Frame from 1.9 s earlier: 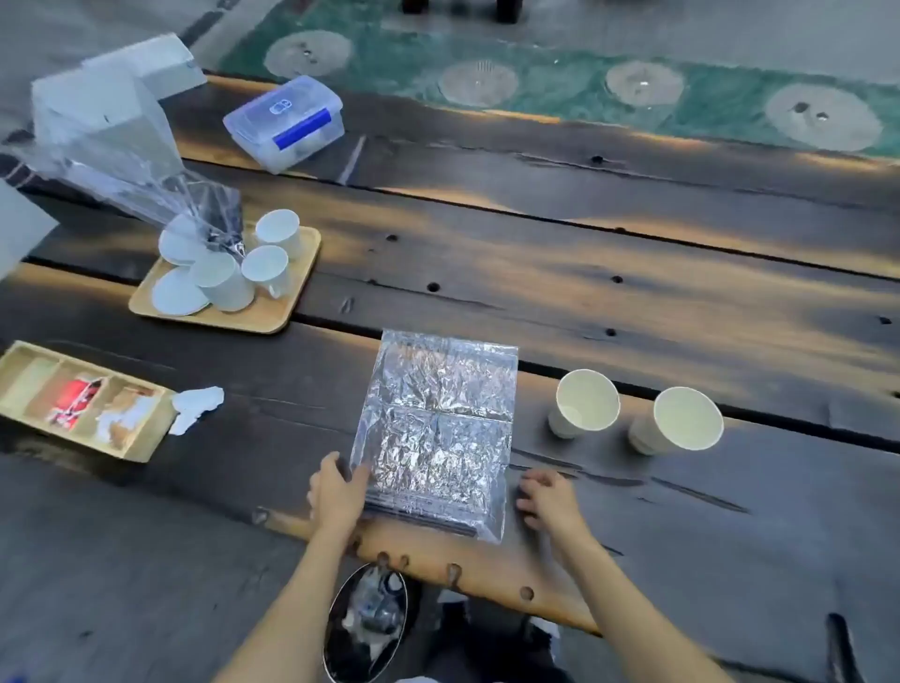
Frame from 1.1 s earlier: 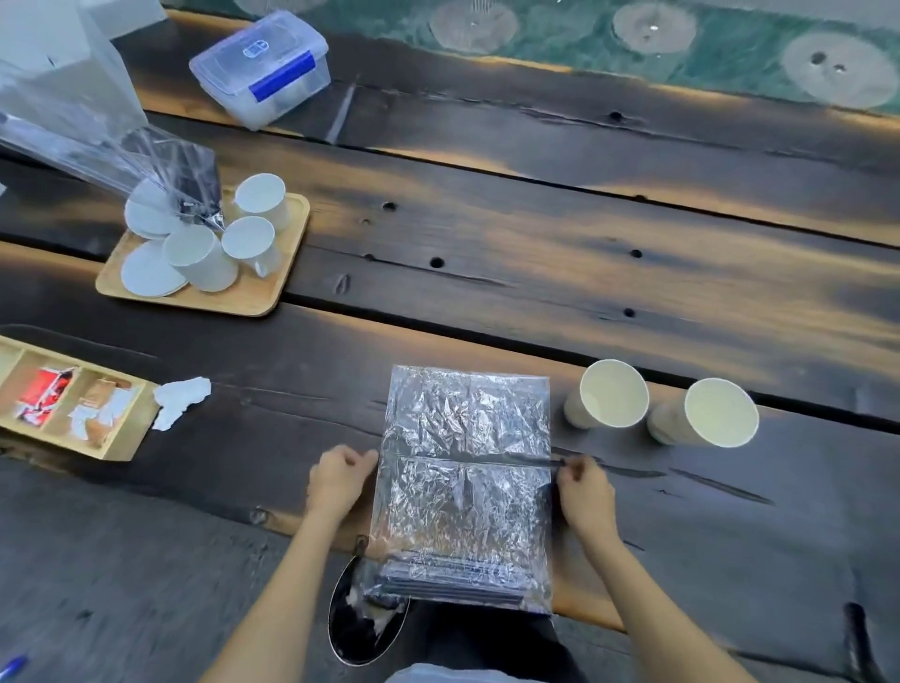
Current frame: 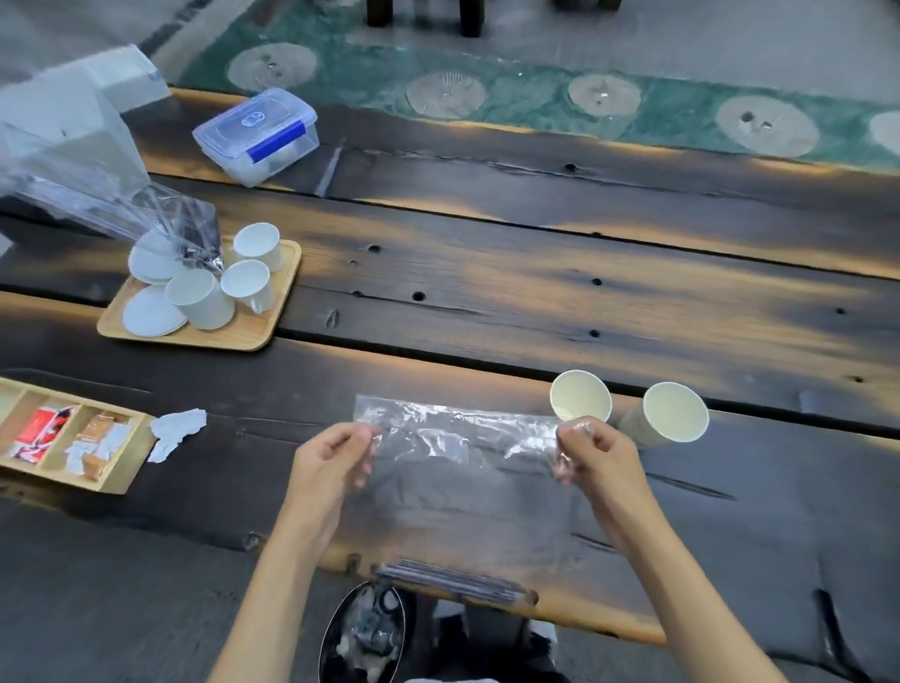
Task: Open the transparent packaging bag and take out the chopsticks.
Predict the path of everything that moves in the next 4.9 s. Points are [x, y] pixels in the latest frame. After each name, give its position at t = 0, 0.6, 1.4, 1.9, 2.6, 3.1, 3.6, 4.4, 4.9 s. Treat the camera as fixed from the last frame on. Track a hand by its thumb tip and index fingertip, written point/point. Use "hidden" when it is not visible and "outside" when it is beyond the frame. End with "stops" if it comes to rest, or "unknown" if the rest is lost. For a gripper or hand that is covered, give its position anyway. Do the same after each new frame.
clear plastic packaging bag: [461, 500] [655, 588] [667, 626] [650, 555] [663, 526] [687, 481] [692, 405] [648, 448] [651, 449]
bundle of bare black chopsticks: [450, 580] hidden hidden [633, 647] [672, 627] [704, 612] [503, 471] [470, 459] [474, 451]
bundle of clear-wrapped chopsticks: [453, 576] hidden hidden [634, 639] [673, 621] [704, 606] [510, 474] [480, 465] [484, 455]
left hand: [369, 433]/[380, 434] [580, 494]/[579, 512] [605, 526]/[603, 481] [588, 462]/[585, 473] [641, 450]/[621, 447] [488, 374]/[452, 337] [521, 443]/[523, 439] [505, 441]/[497, 440] [515, 438]/[508, 441]
right hand: [556, 432]/[573, 456] [554, 510]/[558, 473] [673, 477]/[658, 493] [848, 510]/[764, 451] [767, 488]/[756, 502] [864, 451]/[864, 476] outside outside [854, 444]/[874, 451]

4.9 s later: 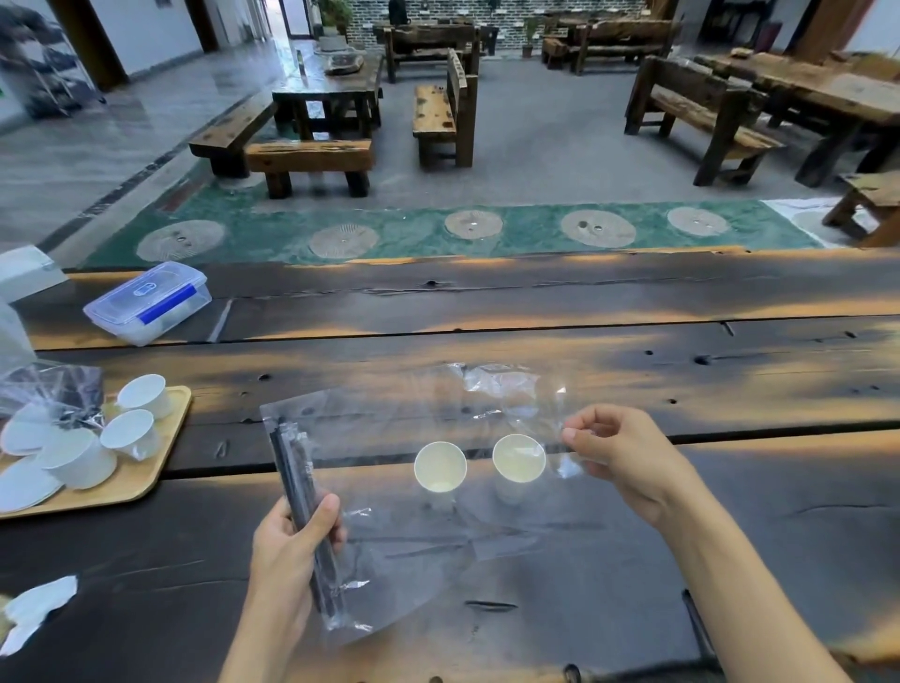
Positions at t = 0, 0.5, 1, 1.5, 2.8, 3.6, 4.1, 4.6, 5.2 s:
clear plastic packaging bag: [436, 479] [460, 501] [510, 537] [588, 578] [517, 585] [427, 525] [415, 531] [424, 542] [373, 536]
bundle of bare black chopsticks: [302, 518] [326, 522] [336, 523] [388, 558] [428, 542] [364, 498] [358, 514] [346, 525] [357, 548]
bundle of clear-wrapped chopsticks: [314, 521] [337, 525] [347, 528] [395, 563] [435, 544] [374, 500] [368, 516] [356, 527] [368, 552]
left hand: [339, 499]/[335, 504] [346, 509]/[355, 498] [352, 508]/[362, 497] [387, 517]/[419, 523] [364, 531]/[369, 536] [306, 562]/[298, 560] [261, 576]/[271, 576] [294, 546]/[290, 527] [265, 540]/[266, 554]
right hand: [561, 437]/[567, 438] [595, 454]/[602, 463] [601, 504]/[555, 467] [439, 603]/[412, 534] [420, 465]/[425, 510] [357, 467]/[344, 481] [359, 465]/[350, 484] [328, 478]/[328, 481] [331, 509]/[326, 522]

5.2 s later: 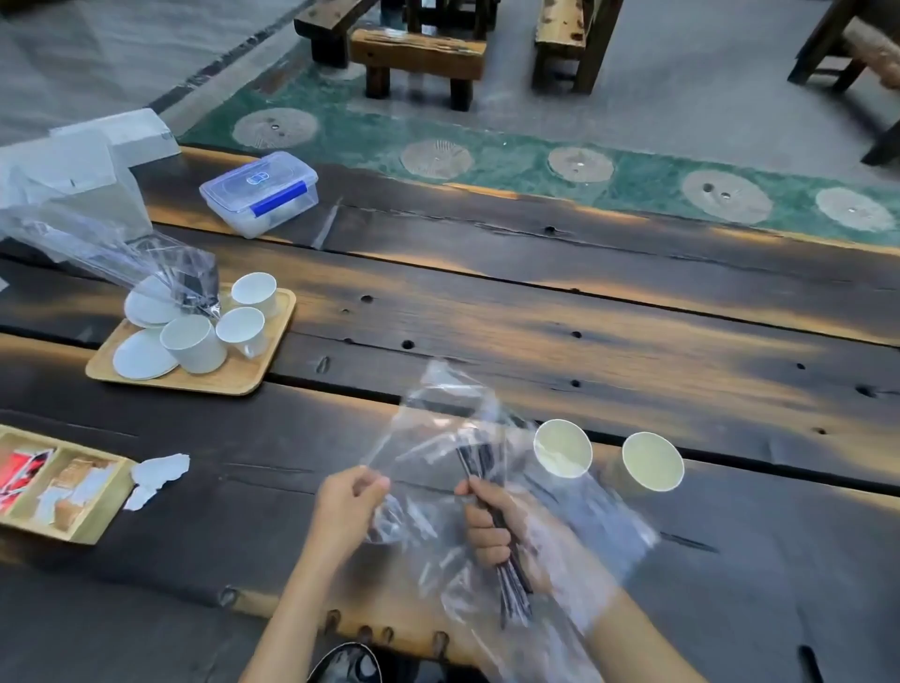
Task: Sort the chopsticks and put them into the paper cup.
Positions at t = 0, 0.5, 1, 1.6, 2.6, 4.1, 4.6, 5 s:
clear plastic packaging bag: [499, 514] [303, 440] [317, 440] stops
bundle of bare black chopsticks: [495, 532] [487, 529] [465, 526] [438, 523] [439, 521] [452, 507] [443, 510] [468, 534]
bundle of clear-wrapped chopsticks: [501, 535] [491, 526] [486, 524] [489, 526] [498, 522] stops
left hand: [382, 485]/[383, 499] [283, 526]/[281, 533] [396, 579]/[391, 597] [416, 516]/[412, 519] [428, 514]/[425, 522] [454, 502]/[447, 507] [452, 498]/[465, 496] [490, 517]/[504, 535]
right hand: [469, 481]/[461, 493] [470, 499]/[472, 502] [492, 516]/[487, 515] [523, 545]/[513, 541] [485, 519]/[483, 507] [476, 513]/[476, 515] [482, 511]/[484, 514] [488, 543]/[500, 552]

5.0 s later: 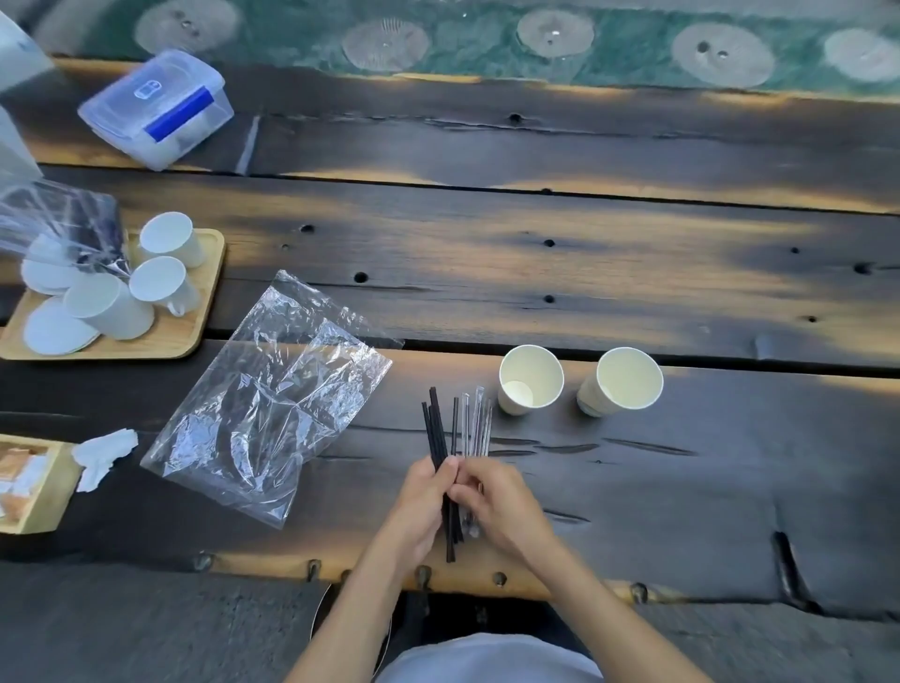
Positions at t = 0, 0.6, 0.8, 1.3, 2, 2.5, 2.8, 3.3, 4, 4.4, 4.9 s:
bundle of bare black chopsticks: [442, 472] [513, 461] [514, 471] [593, 401] [546, 372] stops
bundle of clear-wrapped chopsticks: [475, 458] [475, 458] [475, 458] [475, 458] [475, 458] [475, 458] [463, 469] [467, 493] [569, 488] [738, 398] [676, 371]
left hand: [455, 459]/[473, 475] [475, 493]/[495, 511] [479, 492]/[487, 510] [449, 491]/[464, 496] [438, 494]/[449, 497] [447, 446]/[459, 449] [458, 456]/[470, 468] [465, 486]/[481, 495] [520, 496]/[525, 511] [511, 513]/[489, 436] [513, 509]/[488, 430]
right hand: [456, 486]/[468, 494] [526, 413]/[526, 415] [519, 433]/[513, 439] [616, 381]/[594, 383] [572, 343]/[568, 330] [508, 468]/[501, 452] [470, 468]/[455, 460] [471, 494]/[480, 480] [580, 474]/[581, 470] [736, 390]/[744, 386] [681, 361]/[675, 357]

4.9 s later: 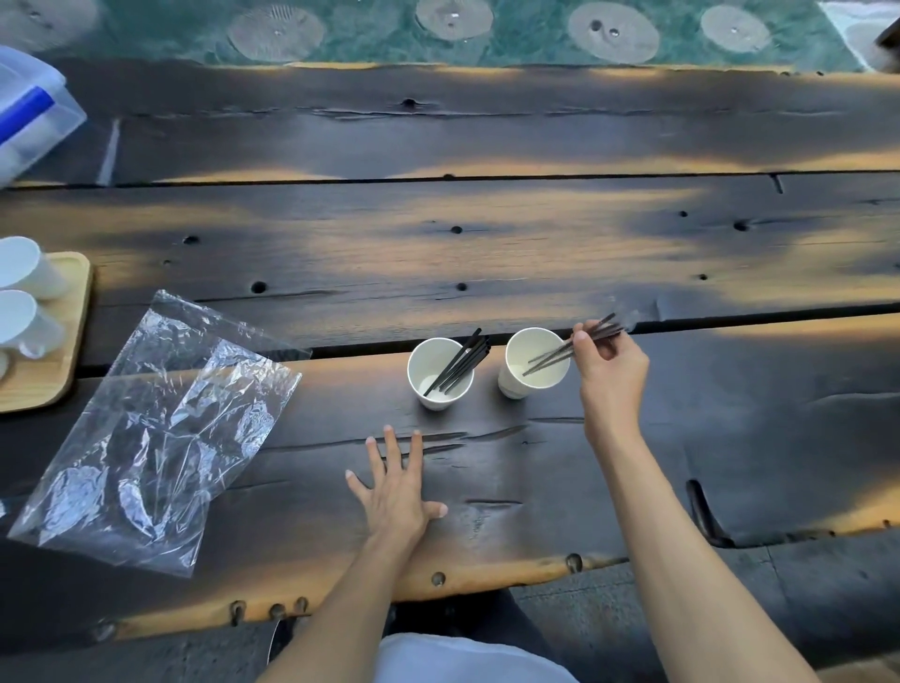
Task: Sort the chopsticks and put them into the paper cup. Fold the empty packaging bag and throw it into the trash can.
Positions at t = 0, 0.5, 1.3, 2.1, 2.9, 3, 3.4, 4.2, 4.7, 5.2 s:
clear plastic packaging bag: [160, 431] [160, 431] [184, 419] [285, 461] [304, 434] [309, 435] [329, 459] [353, 456] [299, 446] [304, 496]
left hand: [445, 505]/[412, 429] [387, 479]/[365, 437] [245, 534]/[240, 529] [360, 590]/[355, 591] [262, 546]/[277, 540] [265, 551]/[274, 551] [258, 613]/[264, 617] [236, 424]/[230, 415] [174, 424]/[178, 415] [182, 556]/[194, 537]
right hand: [579, 336]/[574, 332] [604, 413]/[598, 401] [364, 491]/[358, 491] [356, 457]/[360, 469] [377, 533]/[381, 539] [390, 531]/[395, 541] [441, 530]/[454, 534] [383, 366]/[389, 351] [353, 349]/[339, 350] [426, 492]/[393, 484]

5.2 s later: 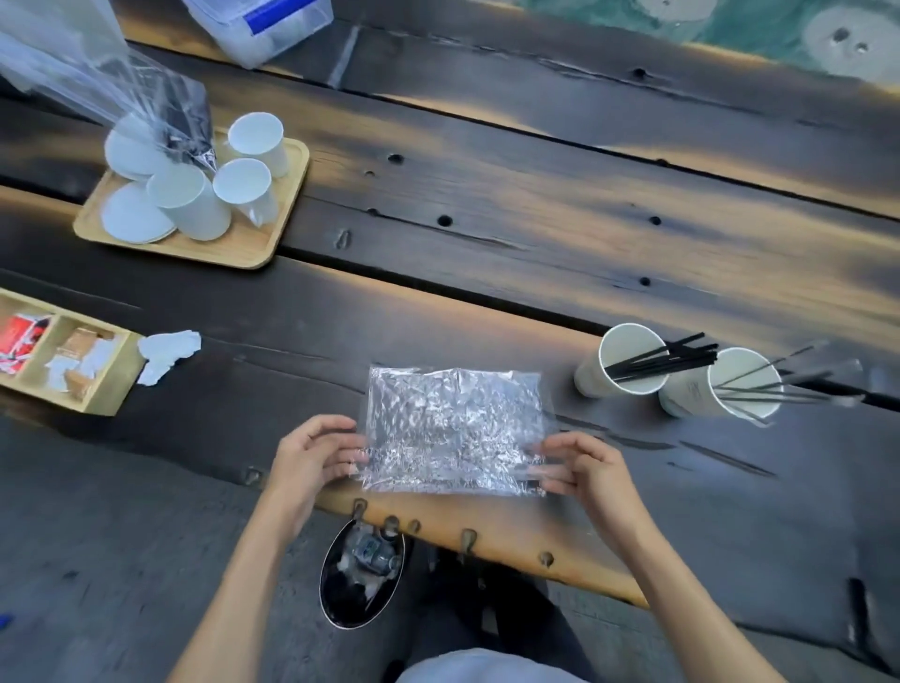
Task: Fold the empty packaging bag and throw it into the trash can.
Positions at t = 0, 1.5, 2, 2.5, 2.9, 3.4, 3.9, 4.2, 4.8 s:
clear plastic packaging bag: [453, 431] [467, 429] [465, 432] [444, 440] [448, 439] [453, 441] [455, 472] [477, 479] [488, 482]
left hand: [341, 441]/[354, 429] [451, 455]/[461, 419] [461, 463]/[463, 401] [419, 422]/[428, 402] [393, 418]/[404, 413] [429, 397]/[432, 392] [456, 390]/[464, 374] [465, 427]/[459, 414] [439, 426]/[438, 426]
right hand: [573, 473]/[543, 453] [565, 442]/[564, 445] [543, 421]/[544, 420] [438, 432]/[441, 413] [436, 449]/[433, 427] [503, 455]/[489, 450] [520, 460]/[510, 471] [535, 449]/[531, 455] [532, 449]/[533, 435]

